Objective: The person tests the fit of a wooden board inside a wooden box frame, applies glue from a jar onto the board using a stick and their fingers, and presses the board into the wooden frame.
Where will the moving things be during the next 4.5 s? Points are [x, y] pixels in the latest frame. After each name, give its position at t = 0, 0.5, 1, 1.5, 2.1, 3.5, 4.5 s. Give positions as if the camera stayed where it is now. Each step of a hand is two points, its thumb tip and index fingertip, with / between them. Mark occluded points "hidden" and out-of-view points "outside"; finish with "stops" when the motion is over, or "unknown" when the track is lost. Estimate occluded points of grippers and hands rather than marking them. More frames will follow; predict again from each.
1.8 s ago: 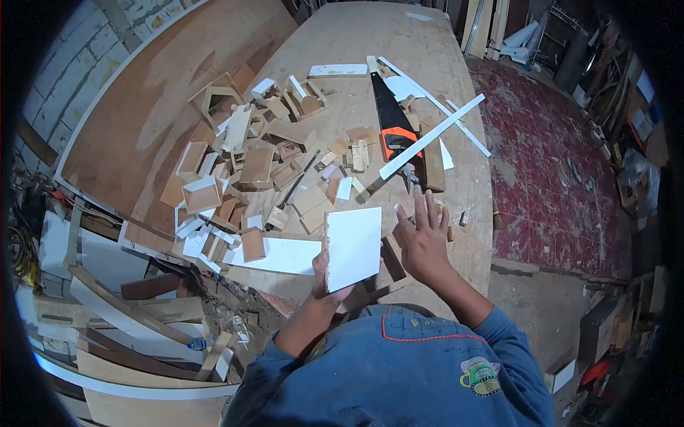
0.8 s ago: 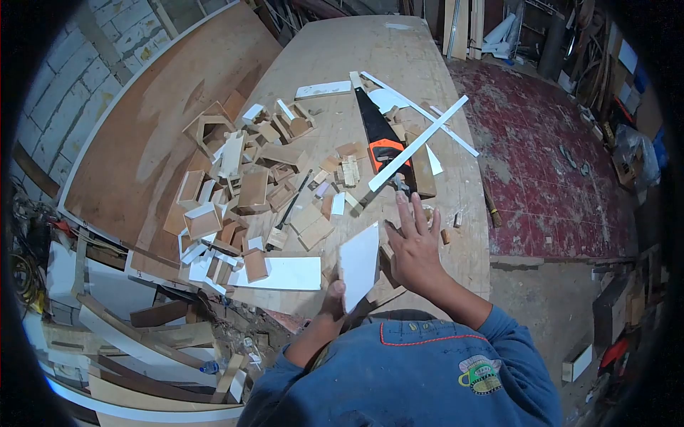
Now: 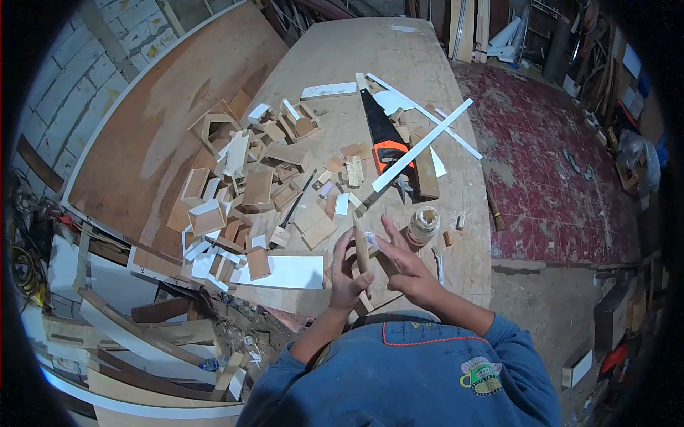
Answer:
square white-faced wooden board: [361, 252] [355, 239] [334, 256] [354, 262] [382, 258] [338, 239] [335, 241]
flat glue-covered stick: [439, 266] [439, 266] [439, 266] [439, 268] [460, 236] [396, 255] [413, 265]
left hand: [367, 276]/[352, 231] [369, 265]/[346, 225] [322, 256]/[329, 242] [327, 256]/[354, 244] [358, 250]/[383, 244] [306, 245]/[338, 211] [298, 260]/[336, 201]
right hand: [391, 283]/[370, 236] [398, 285]/[380, 237] [460, 260]/[454, 251] [452, 264]/[447, 262] [450, 260]/[450, 256] [425, 269]/[416, 256] [426, 274]/[417, 266]

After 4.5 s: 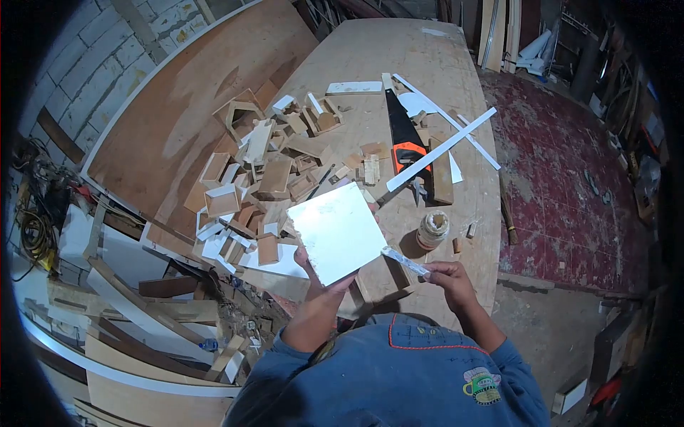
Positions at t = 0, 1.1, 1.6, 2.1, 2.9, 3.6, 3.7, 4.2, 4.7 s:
square white-faced wooden board: [337, 233] [379, 267] [394, 268] [412, 257] stops
flat glue-covered stick: [407, 263] [449, 256] [446, 249] [448, 246] [461, 245] [476, 231] [472, 233] [458, 238] [466, 244]
left hand: [299, 247]/[344, 194] [357, 258]/[376, 255] [379, 268]/[366, 249] [425, 280]/[431, 279] [425, 286]/[426, 282] [416, 272]/[421, 262] [420, 268]/[426, 259] [432, 270]/[439, 271] [432, 277]/[437, 277]
right hand: [427, 277]/[419, 268] [457, 275]/[454, 269] [446, 274]/[442, 271] [444, 262]/[425, 253] [445, 264]/[436, 253] [455, 253]/[448, 244] [452, 254]/[445, 248] [441, 262]/[433, 259] [446, 267]/[443, 262]

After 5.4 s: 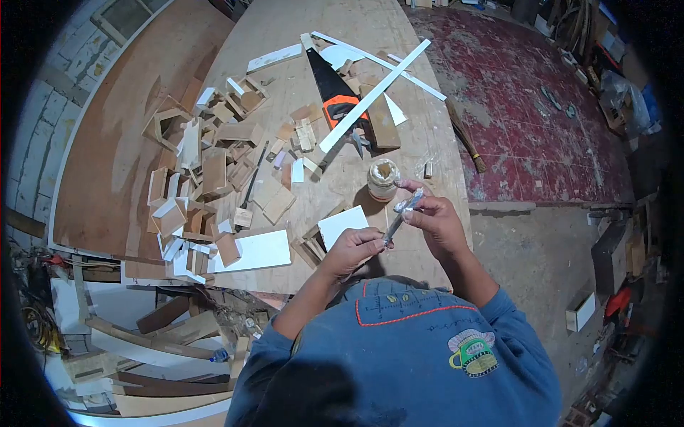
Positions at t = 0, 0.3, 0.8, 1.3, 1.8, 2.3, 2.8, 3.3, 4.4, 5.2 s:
flat glue-covered stick: [400, 218] [398, 219] [389, 221] [368, 193] [380, 161] [381, 158] [377, 158] [374, 158] hidden hidden
left hand: [384, 242]/[391, 247] [381, 244]/[388, 248] [374, 247]/[382, 249] [359, 215]/[356, 211] [381, 191]/[369, 178] [386, 201]/[372, 161] [383, 194]/[359, 158] [384, 189]/[363, 157] [384, 188]/[369, 162] [338, 228]/[334, 207]
right hand: [404, 218]/[400, 209] [407, 213]/[403, 206] [406, 205]/[402, 195] [423, 197]/[413, 181] [435, 209]/[424, 180] [432, 211]/[423, 183] [390, 192]/[386, 171] [380, 193]/[383, 174] [388, 190]/[390, 171] [402, 242]/[393, 218]

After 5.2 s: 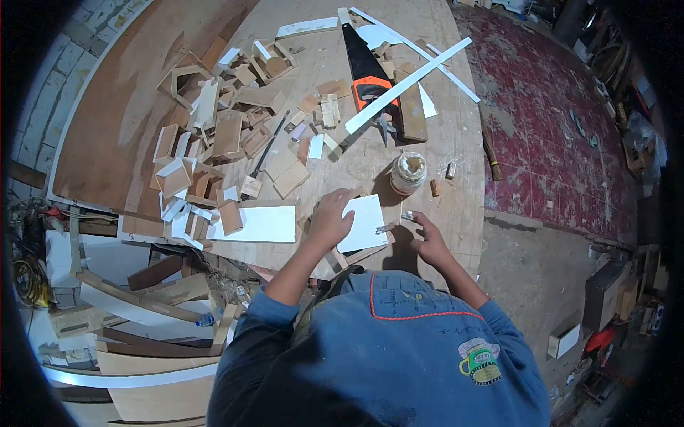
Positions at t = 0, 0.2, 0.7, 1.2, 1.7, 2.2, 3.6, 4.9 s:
square white-faced wooden board: [360, 223] [357, 224] [357, 225] [357, 230] [339, 214] [328, 202] [332, 182] [348, 178]
small gray metal blade piece: [385, 228] [385, 228] [385, 228] [388, 231] [419, 165] hidden hidden hidden
left hand: [351, 215]/[351, 192] [330, 219]/[322, 196] [339, 234]/[323, 207] [346, 237]/[325, 212] [327, 227]/[320, 202] [316, 217]/[316, 198] [340, 207]/[342, 191] [353, 208]/[363, 199]
right hand: [415, 241]/[410, 214] [407, 239]/[405, 208] [396, 231]/[396, 204] [397, 230]/[399, 204] [429, 167]/[439, 138] [437, 188]/[430, 148] [393, 214]/[379, 188] [390, 219]/[380, 196]

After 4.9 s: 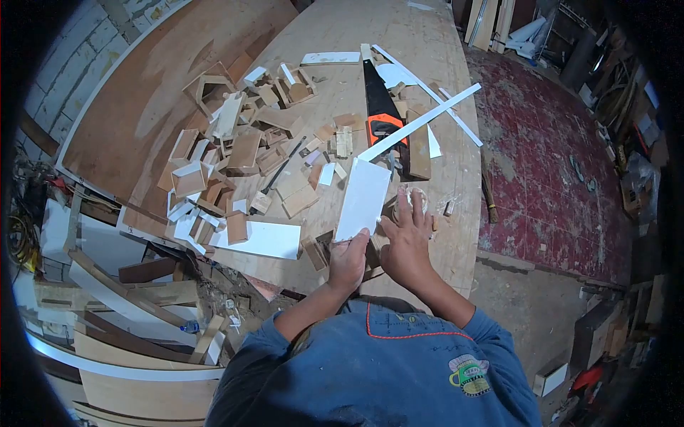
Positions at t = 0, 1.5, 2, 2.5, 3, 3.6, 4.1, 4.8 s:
square white-faced wooden board: [362, 200] [352, 188] [378, 209] [378, 222] [383, 226] [377, 219] [375, 217] [381, 233]
left hand: [360, 230]/[369, 223] [347, 215]/[353, 199] [361, 236]/[367, 210] [356, 240]/[368, 213] [357, 243]/[371, 217] [353, 242]/[364, 211] [352, 245]/[360, 211] [354, 251]/[366, 225]
right hand: [391, 244]/[384, 222] [409, 248]/[390, 219] [443, 198]/[409, 166] [430, 204]/[404, 186] [442, 219]/[419, 208] [453, 225]/[439, 225] [452, 223]/[428, 219] [458, 219]/[431, 208]

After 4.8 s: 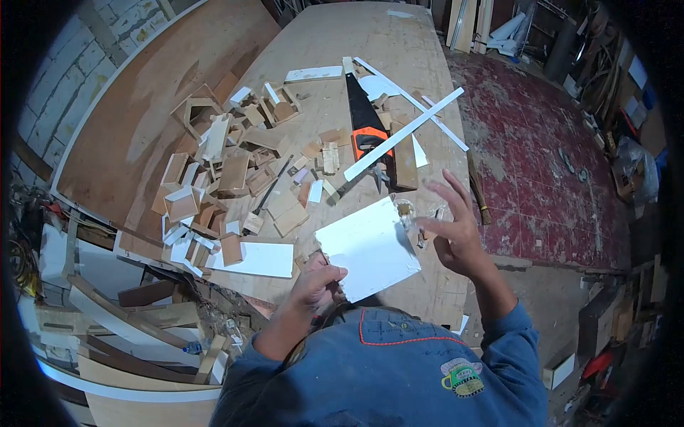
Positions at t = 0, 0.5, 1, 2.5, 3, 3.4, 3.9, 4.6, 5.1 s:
square white-faced wooden board: [368, 249] [364, 242] [369, 238] [318, 226] [325, 221] [318, 213] [295, 204] [311, 206] [311, 213]
left hand: [343, 268]/[353, 242] [342, 263]/[350, 237] [352, 265]/[360, 239] [321, 272]/[312, 182] [346, 273]/[344, 232] [331, 256]/[304, 195] [302, 247]/[296, 171] [318, 247]/[316, 181] [317, 258]/[306, 187]
right hand: [443, 229]/[414, 221] [438, 232]/[410, 228] [434, 229]/[416, 205] [391, 299]/[371, 248] [373, 262]/[362, 218] [380, 263]/[356, 233] [396, 267]/[373, 239] [379, 283]/[353, 234] [384, 256]/[369, 201]

